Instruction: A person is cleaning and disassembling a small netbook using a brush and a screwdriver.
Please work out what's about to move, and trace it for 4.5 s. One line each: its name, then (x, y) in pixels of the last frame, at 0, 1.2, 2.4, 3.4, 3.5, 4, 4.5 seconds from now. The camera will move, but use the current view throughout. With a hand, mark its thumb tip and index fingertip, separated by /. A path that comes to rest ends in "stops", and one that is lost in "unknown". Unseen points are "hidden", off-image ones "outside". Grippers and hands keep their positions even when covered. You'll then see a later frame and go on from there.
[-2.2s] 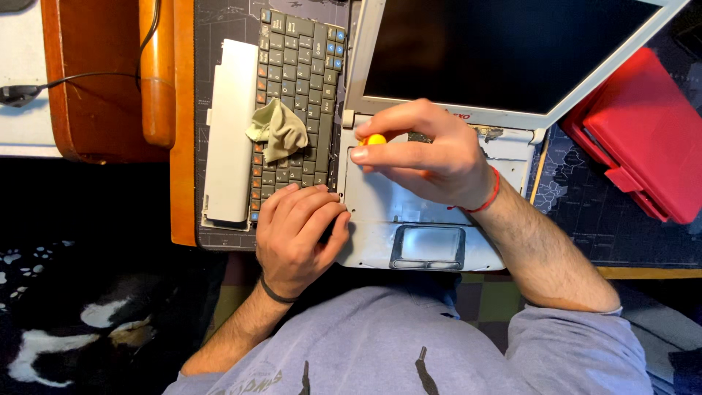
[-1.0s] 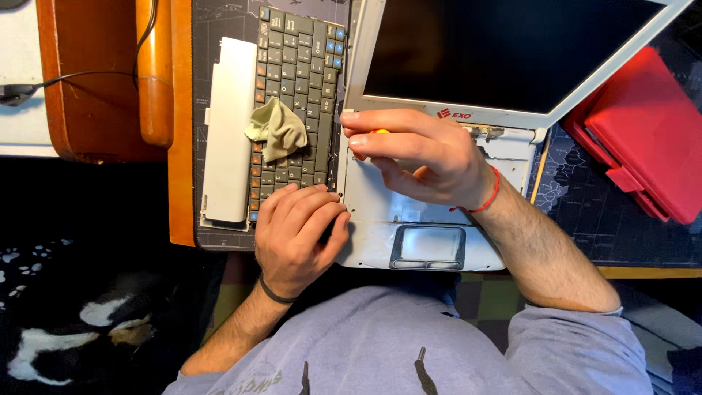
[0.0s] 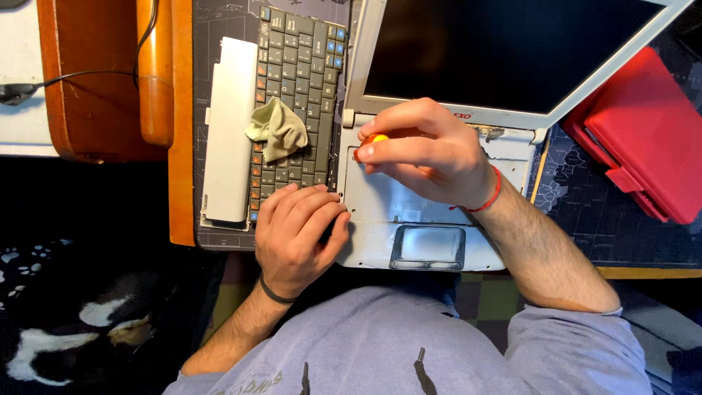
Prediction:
right hand: (368, 161)/(367, 155) (378, 154)/(359, 154) (367, 166)/(363, 166) (382, 154)/(364, 156) (387, 159)/(358, 155) (382, 162)/(357, 156) (365, 165)/(364, 168)

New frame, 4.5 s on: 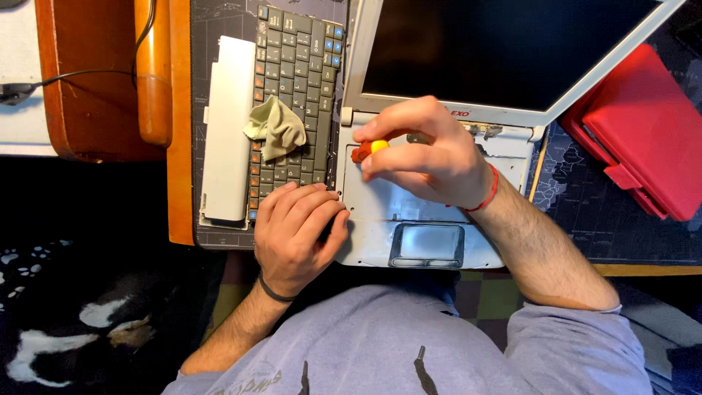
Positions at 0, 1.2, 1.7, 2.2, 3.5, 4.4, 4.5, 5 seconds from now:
red and yellow screwdriver: (367, 150) (369, 142) (370, 141) (374, 138) (478, 143) (461, 171) (455, 182) (437, 196)
tiny metal screw: hidden hidden hidden (352, 156) (428, 186) (394, 197) (397, 203) (407, 209)
left hand: (345, 207)/(341, 208) (344, 206)/(342, 207) (344, 208)/(342, 207) (344, 208)/(342, 207) (430, 199)/(429, 182) (393, 200)/(394, 195) (398, 204)/(396, 202) (404, 212)/(407, 207)
right hand: (363, 163)/(363, 166) (364, 159)/(365, 153) (363, 156)/(365, 147) (372, 156)/(374, 142) (509, 161)/(544, 137) (473, 193)/(513, 182) (466, 203)/(502, 192) (453, 217)/(470, 207)

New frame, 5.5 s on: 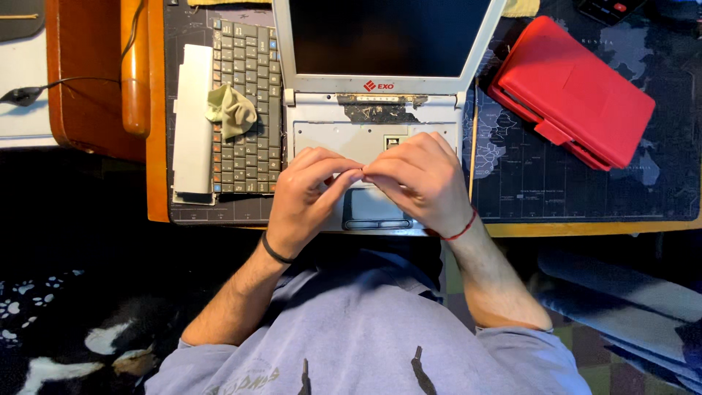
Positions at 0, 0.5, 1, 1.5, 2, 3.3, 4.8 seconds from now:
pale green cleaning cloth: (231, 111) (231, 111) (233, 109) (276, 118) (357, 149) (404, 151) (400, 148)
tiny metal screw: (363, 172) (351, 151) (344, 146) (339, 142) stops
left hand: (359, 171)/(362, 169) (342, 164)/(350, 156) (246, 120)/(229, 93) (267, 121)/(268, 109) (330, 136)/(337, 135) (371, 158)/(371, 121) (386, 151)/(397, 139)
right hand: (368, 171)/(366, 171) (356, 149)/(352, 148) (343, 136)/(346, 139) (344, 139)/(340, 119) (386, 141)/(387, 138) (435, 111)/(429, 121) (415, 147)/(414, 139)

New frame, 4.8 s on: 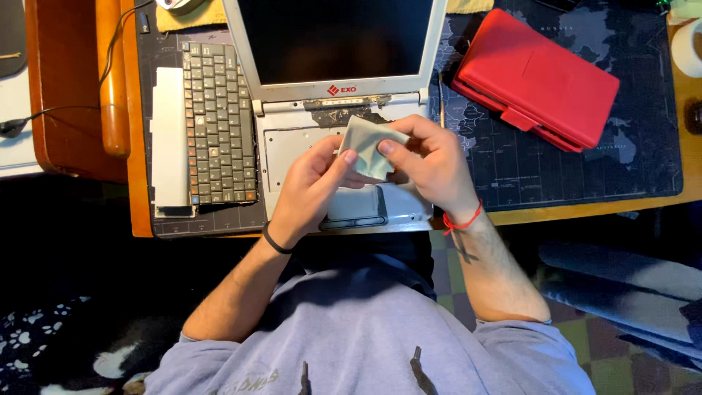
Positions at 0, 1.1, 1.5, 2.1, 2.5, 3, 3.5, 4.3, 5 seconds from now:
red and yellow screwdriver: (358, 173) (358, 173) (358, 173) (358, 173) (358, 173) (358, 173) (361, 151) (375, 135) (519, 157)
pale green cleaning cloth: (370, 148) (396, 177) (461, 159) (471, 157) (479, 159) stops
tiny metal screw: (310, 148) (310, 148) (310, 148) (310, 148) (310, 148) (310, 148) (310, 148) (318, 138) (474, 144)
left hand: (351, 152)/(364, 140) (378, 171)/(397, 111) (341, 161)/(359, 112) (263, 165)/(264, 149) (268, 164)/(268, 154) (261, 175)/(265, 161) (266, 172)/(270, 160) (267, 173)/(274, 164) (260, 169)/(270, 166)
right hand: (380, 145)/(379, 138) (394, 178)/(388, 157) (472, 156)/(480, 143) (487, 156)/(509, 126) (482, 161)/(479, 156) (393, 170)/(393, 152) (374, 157)/(379, 131) (388, 135)/(392, 118) (548, 163)/(551, 151)

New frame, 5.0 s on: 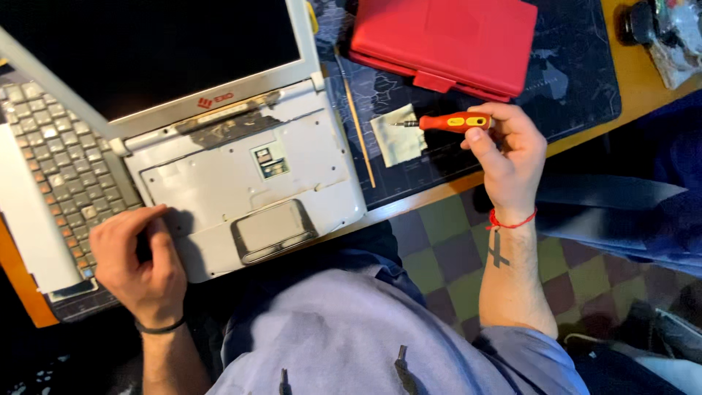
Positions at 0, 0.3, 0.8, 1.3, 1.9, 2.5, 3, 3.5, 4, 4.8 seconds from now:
red and yellow screwdriver: (446, 122) (445, 125) (445, 127) (443, 123) (307, 129) (215, 119) (237, 106) (230, 123) (213, 137) (205, 135)
left hand: (150, 218)/(162, 212) (149, 220)/(162, 212) (145, 222)/(157, 212) (296, 198)/(309, 188) (129, 219)/(131, 206) (150, 220)/(146, 204) (151, 222)/(149, 206) (152, 220)/(152, 205) stops
right hand: (472, 128)/(474, 111) (466, 129)/(470, 116) (467, 132)/(470, 118) (469, 126)/(465, 110) (331, 127)/(322, 97) (195, 139)/(183, 89) (221, 119)/(206, 75) (217, 131)/(195, 90) (217, 142)/(183, 125) (199, 169)/(172, 141)

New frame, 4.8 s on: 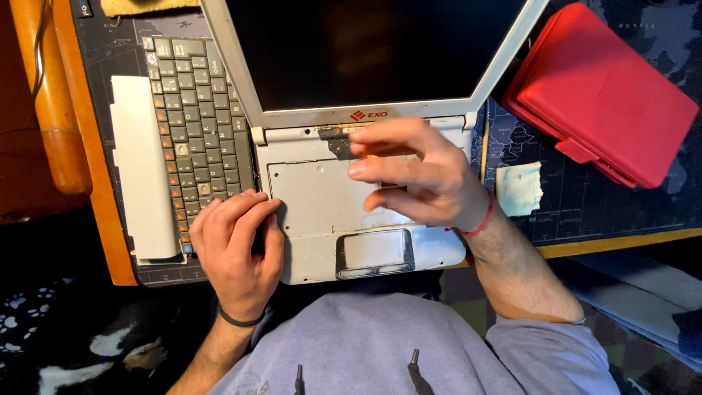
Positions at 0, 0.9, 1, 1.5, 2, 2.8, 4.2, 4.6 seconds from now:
right hand: (367, 202)/(354, 170) (364, 189)/(362, 174) (370, 174)/(362, 168) stops

